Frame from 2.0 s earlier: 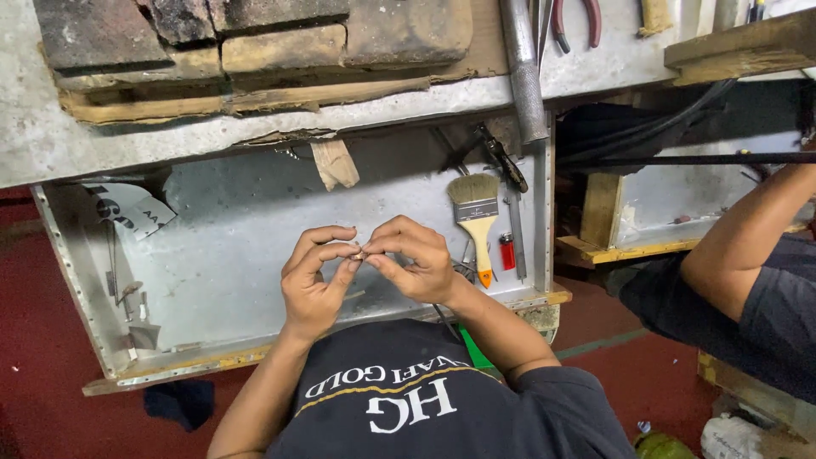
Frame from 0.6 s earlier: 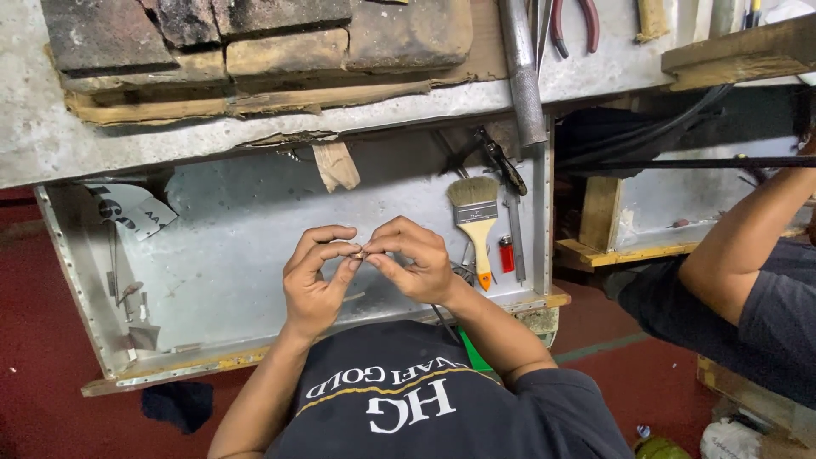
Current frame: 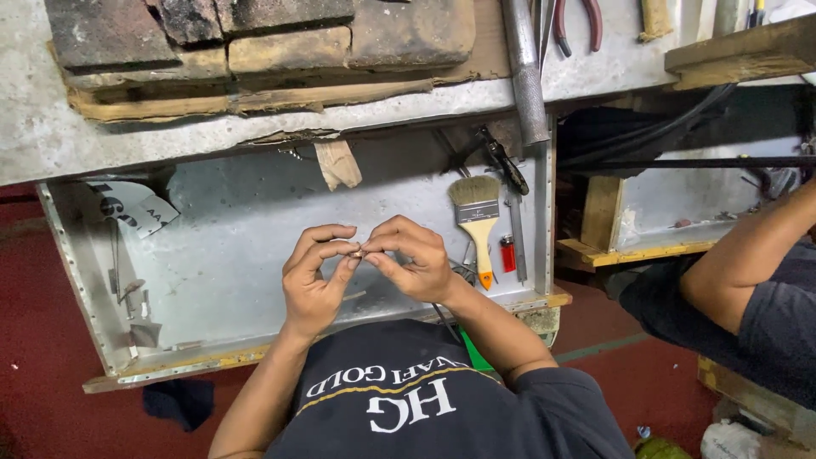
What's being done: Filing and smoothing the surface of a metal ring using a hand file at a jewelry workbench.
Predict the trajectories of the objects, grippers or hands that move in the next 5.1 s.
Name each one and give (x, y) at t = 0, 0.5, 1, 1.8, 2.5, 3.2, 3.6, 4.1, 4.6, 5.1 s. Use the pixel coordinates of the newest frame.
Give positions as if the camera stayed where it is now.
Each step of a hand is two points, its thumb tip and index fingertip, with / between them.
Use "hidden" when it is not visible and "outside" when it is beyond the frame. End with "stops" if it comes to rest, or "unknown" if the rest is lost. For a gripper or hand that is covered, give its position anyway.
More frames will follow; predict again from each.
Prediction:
left hand: (354, 252)/(354, 246) (354, 251)/(354, 246) (355, 250)/(358, 245) (354, 252)/(356, 246) (352, 251)/(354, 244) (352, 248)/(355, 244) (347, 254)/(352, 250) (353, 259)/(354, 254) (356, 265)/(358, 265) (357, 265)/(356, 262)

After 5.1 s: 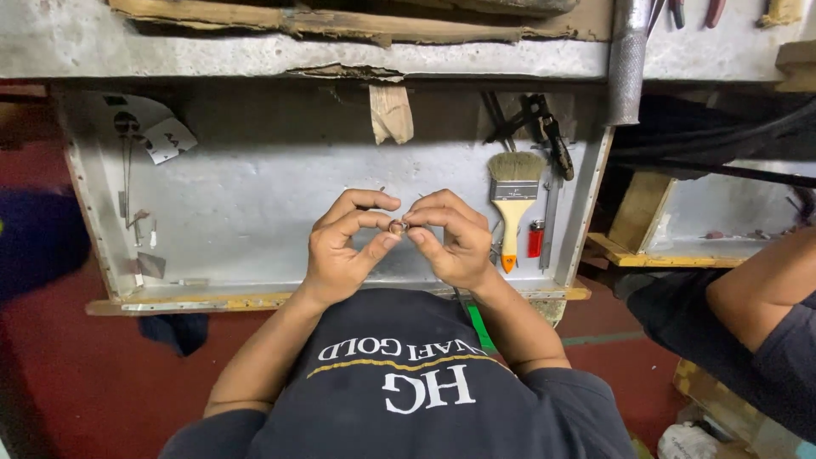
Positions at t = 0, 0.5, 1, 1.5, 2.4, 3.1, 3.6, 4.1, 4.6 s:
small metal ring: (398, 227) (400, 230) (397, 230) (395, 230) (386, 231) (376, 165) (368, 193) (377, 178) (403, 152)
steel hand file: (456, 293) (456, 293) (456, 293) (456, 293) (456, 293) (453, 218) (447, 193) (441, 192) (423, 171)
left hand: (395, 232)/(393, 228) (391, 229)/(392, 219) (388, 226)/(392, 219) (385, 229)/(387, 224) (382, 231)/(385, 223) (372, 173)/(378, 167) (368, 203)/(367, 176) (371, 189)/(370, 162) (398, 164)/(396, 155)
right hand: (411, 227)/(406, 217) (412, 230)/(408, 223) (410, 228)/(403, 223) (403, 229)/(402, 221) (417, 212)/(419, 209) (449, 231)/(449, 204) (448, 217)/(445, 194) (446, 220)/(443, 189) (434, 211)/(435, 185)

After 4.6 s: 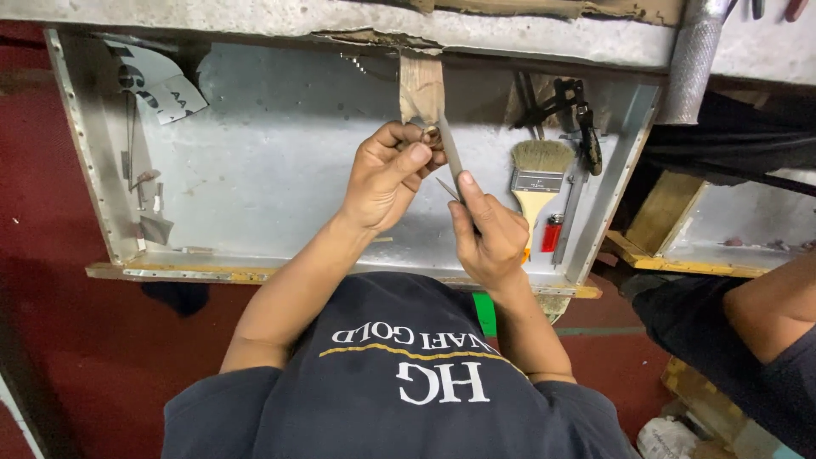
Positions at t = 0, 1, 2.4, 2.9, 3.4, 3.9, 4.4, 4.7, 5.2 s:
steel hand file: (453, 159) (428, 105) (434, 135) (425, 108) (438, 141) (442, 147) (437, 108) (443, 127) (434, 115)
left hand: (424, 148)/(423, 137) (426, 124)/(432, 122) stops
right hand: (458, 202)/(463, 175) (443, 161)/(440, 134) (454, 183)/(450, 158) (446, 159)/(442, 132) (451, 187)/(448, 162) (451, 189)/(451, 168) (447, 160)/(448, 136) (451, 173)/(451, 149) (445, 167)/(447, 141)

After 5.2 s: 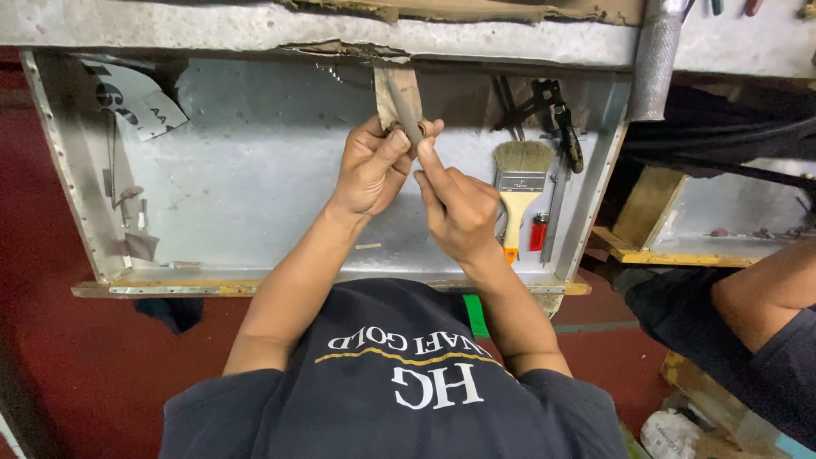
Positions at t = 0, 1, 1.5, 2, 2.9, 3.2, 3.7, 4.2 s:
small metal ring: (402, 133) (401, 134) (400, 133) (404, 131) (402, 133) (401, 133) (407, 134) (435, 184)
steel hand file: (407, 120) (421, 135) (405, 118) (417, 154) (410, 120) (420, 142) (418, 113) (454, 152)
left hand: (405, 133)/(412, 123) (408, 133)/(415, 124) (402, 129)/(414, 127) (404, 131)/(414, 130) (406, 133)/(417, 124) (406, 133)/(415, 124) (410, 132)/(416, 126) (426, 202)/(434, 182)
right hand: (424, 171)/(423, 145) (436, 180)/(432, 156) (426, 171)/(423, 145) (434, 205)/(431, 182) (425, 167)/(422, 143) (438, 182)/(434, 162) (435, 167)/(433, 141) (434, 189)/(440, 181)

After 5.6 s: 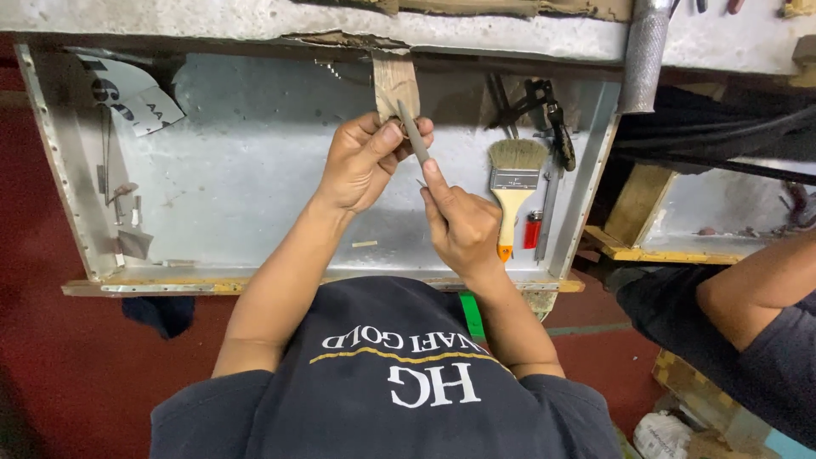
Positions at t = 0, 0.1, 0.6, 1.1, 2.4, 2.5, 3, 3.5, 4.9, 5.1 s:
steel hand file: (416, 140) (416, 141) (415, 148) (402, 108) (415, 144) (416, 146) (404, 110) (417, 137) (406, 114) (409, 126)
right hand: (429, 189)/(426, 163) (429, 190)/(425, 164) (433, 192)/(429, 172) (425, 153)/(418, 128) (427, 188)/(426, 165) (433, 185)/(428, 162) (425, 155)/(419, 129) (430, 184)/(430, 162) (425, 162)/(420, 136) (430, 170)/(425, 147)

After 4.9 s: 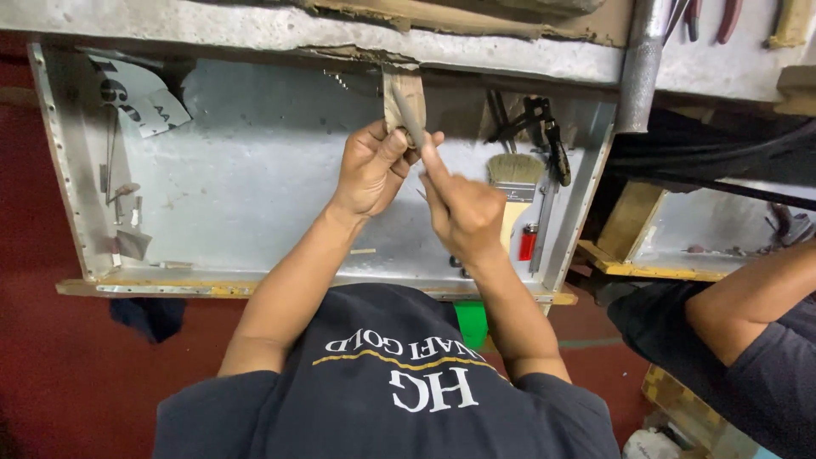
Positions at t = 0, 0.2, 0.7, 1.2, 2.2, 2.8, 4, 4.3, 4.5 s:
steel hand file: (412, 125) (414, 137) (410, 121) (418, 160) (414, 127) (415, 119) (416, 118) (415, 113) (418, 156)
right hand: (429, 172)/(425, 147) (432, 180)/(429, 158) (425, 170)/(425, 146) (429, 203)/(430, 185) (429, 175)/(428, 151) (431, 170)/(430, 145) (428, 170)/(430, 144) (429, 162)/(429, 135) (433, 203)/(431, 182)

